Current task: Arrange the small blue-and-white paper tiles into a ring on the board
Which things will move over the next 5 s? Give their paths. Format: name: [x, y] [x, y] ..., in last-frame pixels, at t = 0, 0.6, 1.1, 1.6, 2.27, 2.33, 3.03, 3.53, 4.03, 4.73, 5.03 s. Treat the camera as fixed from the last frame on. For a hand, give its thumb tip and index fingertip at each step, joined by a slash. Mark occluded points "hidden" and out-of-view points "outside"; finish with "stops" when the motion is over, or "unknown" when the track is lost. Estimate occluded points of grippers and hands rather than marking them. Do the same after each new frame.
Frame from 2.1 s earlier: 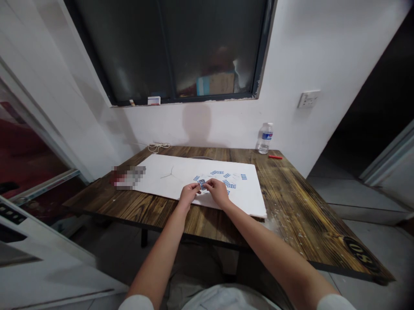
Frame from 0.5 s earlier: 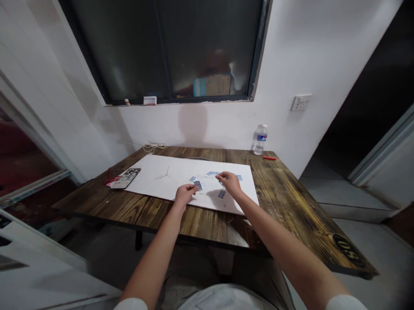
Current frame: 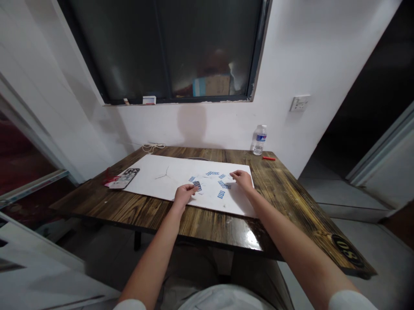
right hand: [230, 173]/[231, 176] [240, 172]/[240, 174] [237, 179]/[239, 177] [237, 180]/[240, 177] unknown

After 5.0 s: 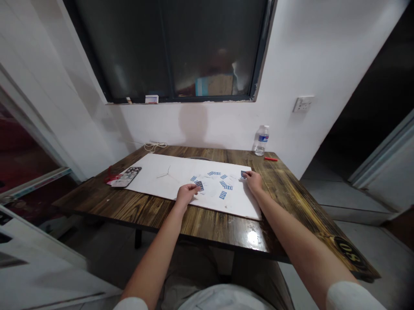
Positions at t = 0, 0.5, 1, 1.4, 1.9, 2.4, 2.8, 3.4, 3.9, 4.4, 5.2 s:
blue-and-white paper tile: [244, 174] [241, 172] [230, 172] [219, 173] [206, 180] [204, 185] [203, 185] [202, 186] [202, 187] hidden hidden
right hand: [243, 173]/[242, 174] [240, 170]/[241, 172] [229, 169]/[230, 172] [218, 171]/[220, 173] [205, 177]/[208, 179] [203, 181]/[206, 185] [202, 182]/[206, 186] [200, 182]/[207, 187] [200, 182]/[206, 188] [208, 177]/[209, 181] [240, 170]/[240, 171]

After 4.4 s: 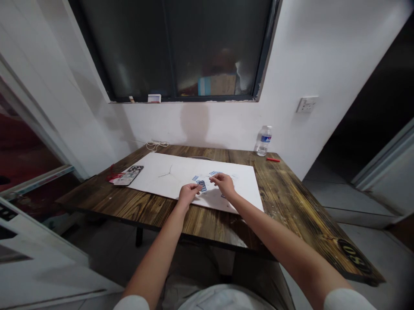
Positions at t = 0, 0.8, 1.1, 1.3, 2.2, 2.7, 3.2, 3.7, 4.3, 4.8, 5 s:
right hand: [210, 177]/[211, 180] [242, 170]/[241, 171] [240, 174]/[240, 175] [238, 176]/[239, 176] unknown

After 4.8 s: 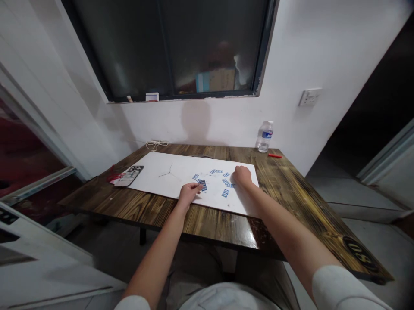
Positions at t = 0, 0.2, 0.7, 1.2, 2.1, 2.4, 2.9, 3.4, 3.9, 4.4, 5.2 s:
blue-and-white paper tile: hidden [235, 173] [240, 169] [228, 170] [206, 183] [204, 183] [203, 184] hidden hidden hidden hidden
right hand: [237, 173]/[237, 173] [238, 172]/[238, 172] [243, 168]/[241, 171] [228, 171]/[230, 172] [205, 185]/[208, 186] [203, 185]/[207, 186] [202, 186]/[208, 189] [211, 179]/[213, 182] [235, 172]/[235, 173] [235, 177]/[235, 176] [238, 177]/[236, 177]

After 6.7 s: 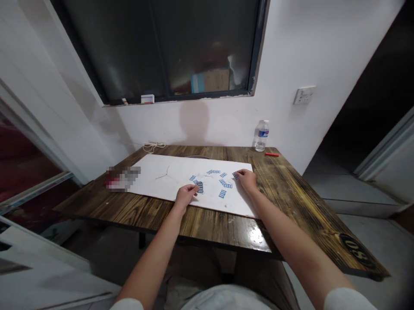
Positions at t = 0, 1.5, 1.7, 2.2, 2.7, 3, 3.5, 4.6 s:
blue-and-white paper tile: [235, 175] [236, 165] [233, 165] [211, 176] [200, 188] [199, 190] [199, 191] hidden
right hand: [236, 173]/[235, 173] [237, 166]/[239, 166] [235, 165]/[236, 165] [213, 176]/[215, 177] [201, 189]/[204, 189] [200, 190]/[204, 191] [200, 190]/[205, 191] [232, 183]/[232, 181]

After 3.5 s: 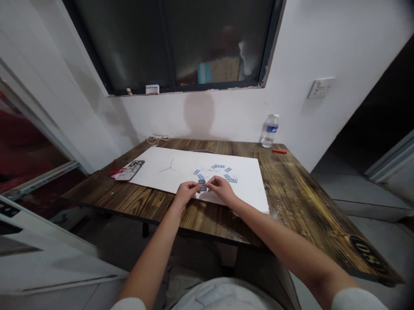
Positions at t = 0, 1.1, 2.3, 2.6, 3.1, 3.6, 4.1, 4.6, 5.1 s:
right hand: [204, 184]/[209, 185] [236, 178]/[236, 176] [237, 179]/[232, 176] [236, 178]/[233, 176] [236, 178]/[234, 177] [236, 178]/[233, 176] [235, 177]/[233, 177] [234, 177]/[234, 175] [239, 176]/[235, 174]

